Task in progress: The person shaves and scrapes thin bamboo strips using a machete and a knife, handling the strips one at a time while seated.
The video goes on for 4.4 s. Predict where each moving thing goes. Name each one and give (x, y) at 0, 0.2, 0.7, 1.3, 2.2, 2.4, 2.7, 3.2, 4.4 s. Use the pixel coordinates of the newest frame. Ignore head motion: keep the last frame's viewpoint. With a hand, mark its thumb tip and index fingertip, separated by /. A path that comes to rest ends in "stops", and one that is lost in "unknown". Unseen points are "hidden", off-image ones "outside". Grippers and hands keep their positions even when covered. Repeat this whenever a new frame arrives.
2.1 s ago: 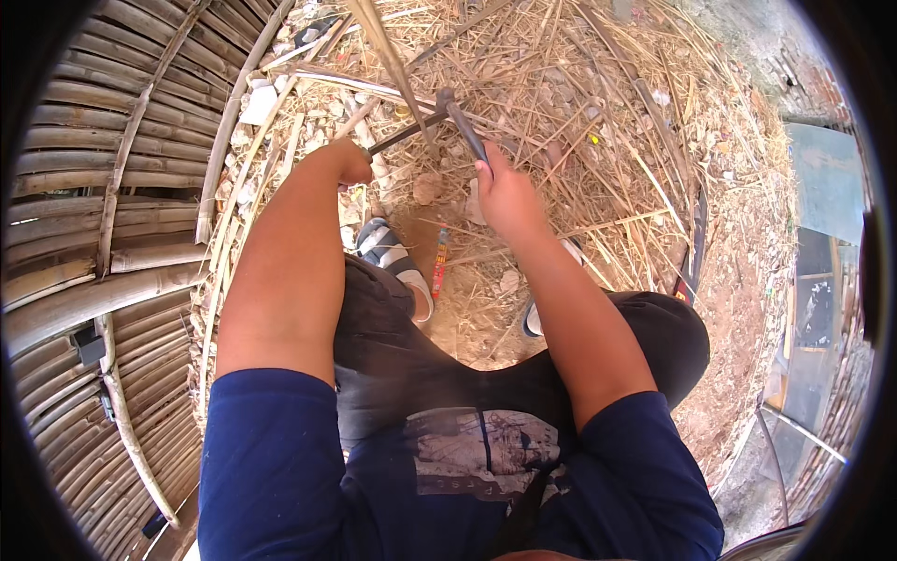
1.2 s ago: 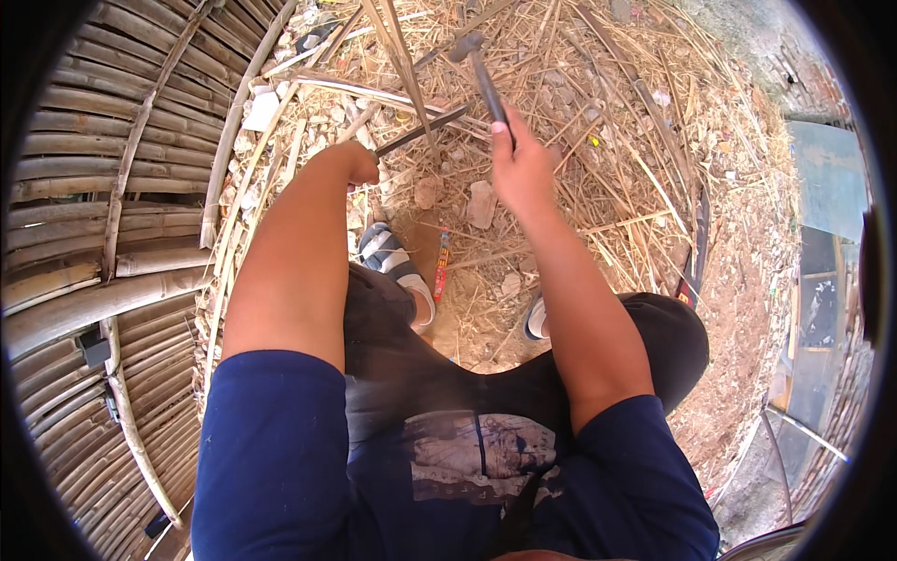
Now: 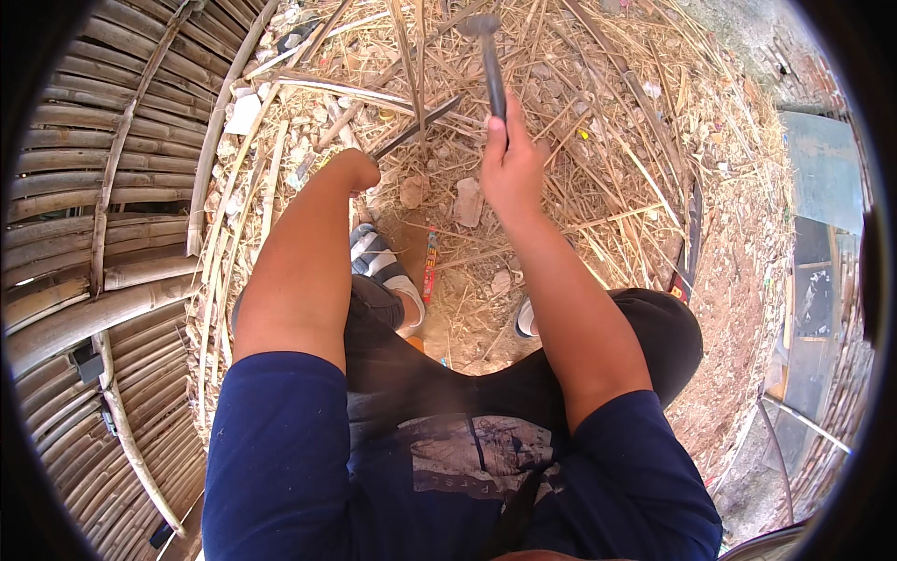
hammer with dark handle: (493, 73) (450, 133) (457, 117) (461, 107) (563, 153) (574, 157) stops
machete with wooden handle: (406, 133) (399, 141) (403, 139) (405, 152) (398, 165) (405, 164) (420, 163) (425, 157) (484, 197)
wide bamboo strip: (404, 49) (377, 50) (392, 52) (356, 48) (238, 181) (228, 172) (222, 184) (231, 149) (306, 104)
thin bamboo offcut: (421, 53) (395, 48) (408, 50) (377, 48) (212, 194) (202, 188) (199, 242) (221, 156) outside
left hand: (366, 176)/(365, 187) (362, 182)/(359, 187) (366, 181)/(363, 188) (361, 193)/(357, 200) (379, 198)/(354, 206) (394, 192)/(374, 201) (412, 179)/(404, 196) (411, 167)/(403, 180) (204, 58)/(265, 66)
right hand: (494, 122)/(507, 93) (464, 167)/(470, 152) (468, 157)/(476, 134) (468, 150)/(471, 132) (528, 143)/(548, 135) (437, 194)/(439, 201) (390, 217)/(386, 209) (377, 193)/(384, 186) (492, 227)/(502, 216)

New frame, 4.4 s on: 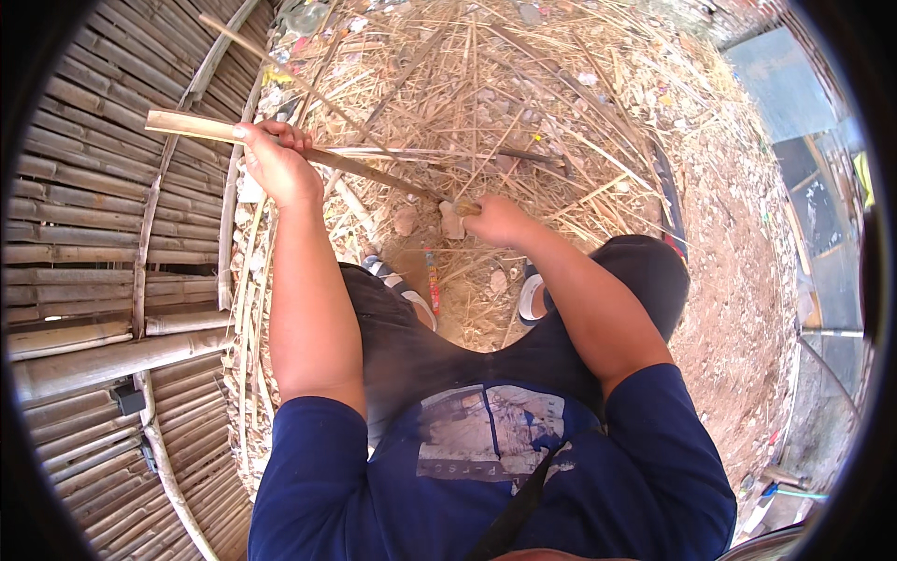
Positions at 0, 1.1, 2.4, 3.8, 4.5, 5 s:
machete with wooden handle: (451, 203) (424, 221) (432, 223) (441, 241) (441, 226) (428, 211)
wide bamboo strip: (301, 151) (273, 178) (268, 185) (261, 200) (269, 188) (277, 181)
left hand: (233, 128)/(272, 131) (182, 154)/(233, 158) (168, 163)/(221, 165) (159, 184)/(199, 179) (168, 175)/(216, 172) (182, 155)/(238, 163)
right hand: (462, 224)/(472, 217) (443, 237)/(440, 219) (453, 227)/(471, 242) (454, 241)/(470, 237) (456, 235)/(477, 234) (451, 216)/(459, 232)

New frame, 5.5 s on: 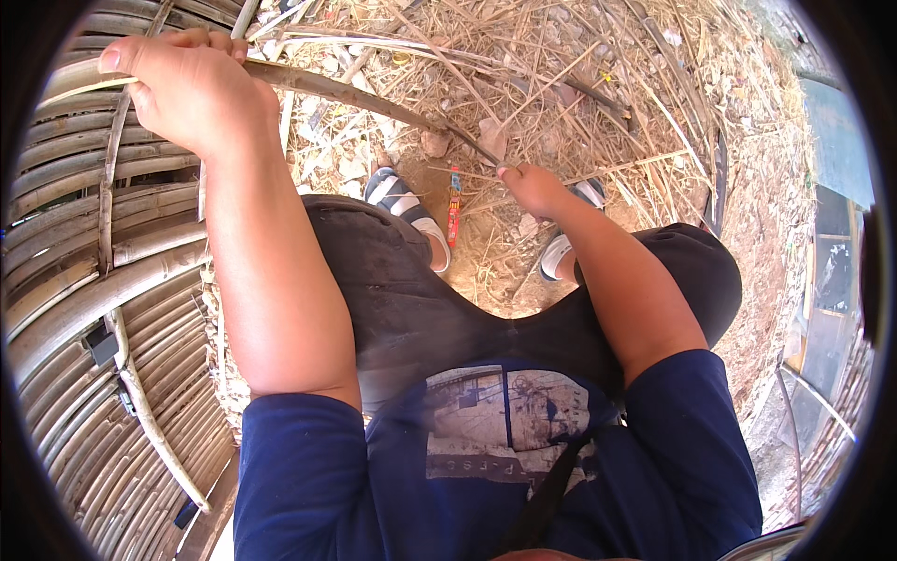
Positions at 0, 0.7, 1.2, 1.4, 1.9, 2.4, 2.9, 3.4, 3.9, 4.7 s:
machete with wooden handle: (476, 146) outside (728, 85) (752, 113) (763, 111) (672, 34) (716, 54) (695, 43) (649, 49) (664, 63)
wide bamboo strip: (266, 73) (187, 76) outside (292, 63) (212, 206) hidden hidden hidden hidden hidden
left hand: (106, 68)/(185, 55) (83, 102)/(157, 68) unknown
right hand: (500, 171)/(514, 176) (649, 44)/(616, 68) (746, 128)/(721, 141) (761, 152)/(736, 160) (768, 138)/(745, 141) (692, 57)/(663, 75) (736, 93)/(697, 99) (732, 113)/(688, 118) (704, 103)/(670, 130) (716, 109)/(681, 137)

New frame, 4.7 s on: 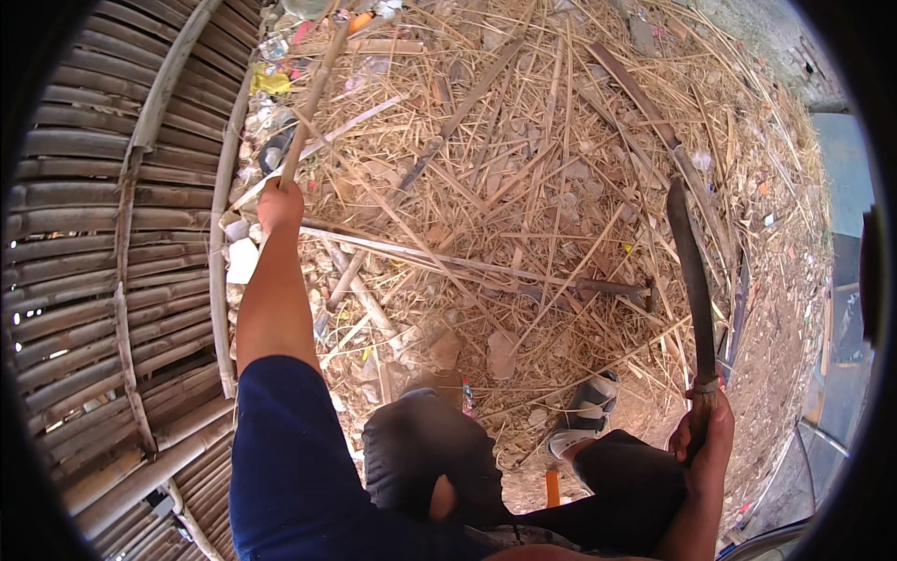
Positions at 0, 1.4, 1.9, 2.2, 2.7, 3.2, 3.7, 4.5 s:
machete with wooden handle: (698, 302) (701, 483) (673, 523) outside (480, 529) (472, 525) (433, 530) (426, 522)
brown bamboo strip: (313, 101) (410, 453) (433, 405) (442, 408) (434, 384) (425, 377) (408, 371) (406, 372)
left hand: (289, 183)/(279, 179) (340, 534)/(308, 503) (416, 462)/(366, 445) (442, 449)/(403, 437) (433, 425)/(398, 401) (423, 417)/(383, 389) (387, 409)/(344, 378) (387, 408)/(350, 381)
right hand: (730, 402)/(691, 395) (679, 513)/(654, 464) (652, 540)/(640, 495) outside/(598, 540) (519, 553)/(529, 507) (514, 546)/(522, 508) (481, 552)/(490, 512) (483, 548)/(488, 509)

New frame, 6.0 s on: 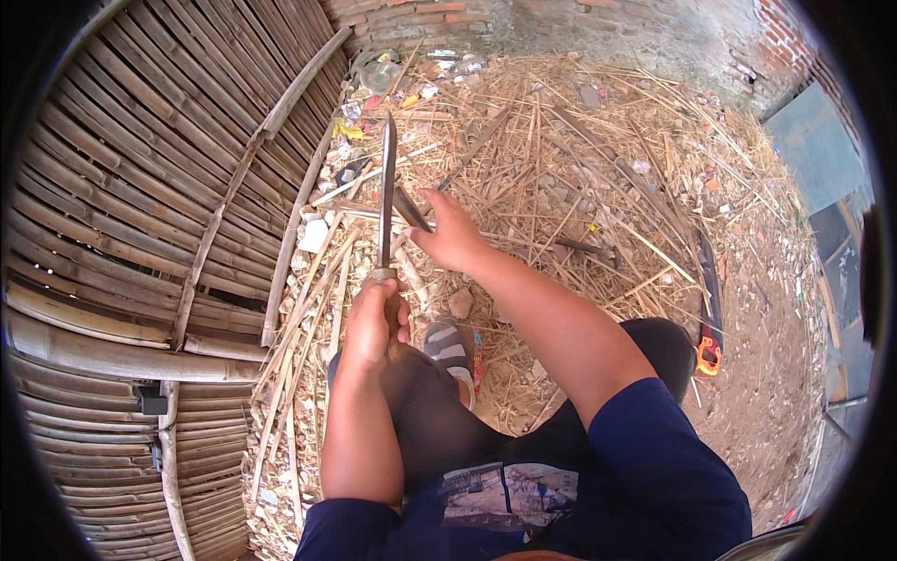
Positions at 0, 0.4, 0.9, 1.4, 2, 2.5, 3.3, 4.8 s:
hammer with dark handle: (582, 247) (582, 247) (582, 247) (582, 247) (582, 247) (592, 256) (605, 211) (498, 103)
machete with wooden handle: (387, 217) (386, 211) (384, 209) (389, 207) (375, 197) (409, 185) (417, 185) (403, 186)
brown bamboo strip: (415, 216) (415, 219) (409, 215) (412, 217) (432, 219) (456, 209) (433, 217) (425, 219)
left hand: (387, 279)/(401, 288) (378, 274)/(395, 298) (370, 270)/(391, 299) (373, 271)/(392, 299) (364, 239)/(377, 271) (394, 233)/(405, 266) (403, 239)/(411, 272) (394, 237)/(405, 271)
right hand: (413, 225)/(426, 191) (407, 221)/(416, 211) (403, 221)/(414, 215) (406, 222)/(415, 213) (511, 244)/(524, 239) (559, 243)/(571, 239) (600, 228)/(606, 230) (528, 152)/(528, 134)

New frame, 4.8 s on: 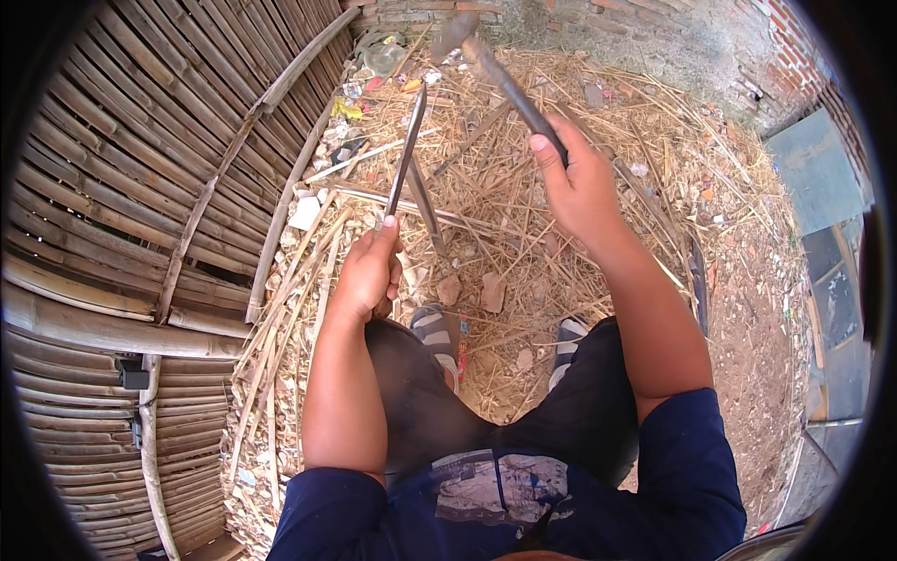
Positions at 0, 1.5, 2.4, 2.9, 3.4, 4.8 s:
hammer with dark handle: (510, 88) (482, 106) (462, 134) (450, 162) (459, 148) (513, 104)
right hand: (535, 140)/(535, 123) (509, 157)/(509, 148) (494, 172)/(501, 162) (483, 193)/(488, 173) (493, 186)/(496, 167) (516, 143)/(515, 119)

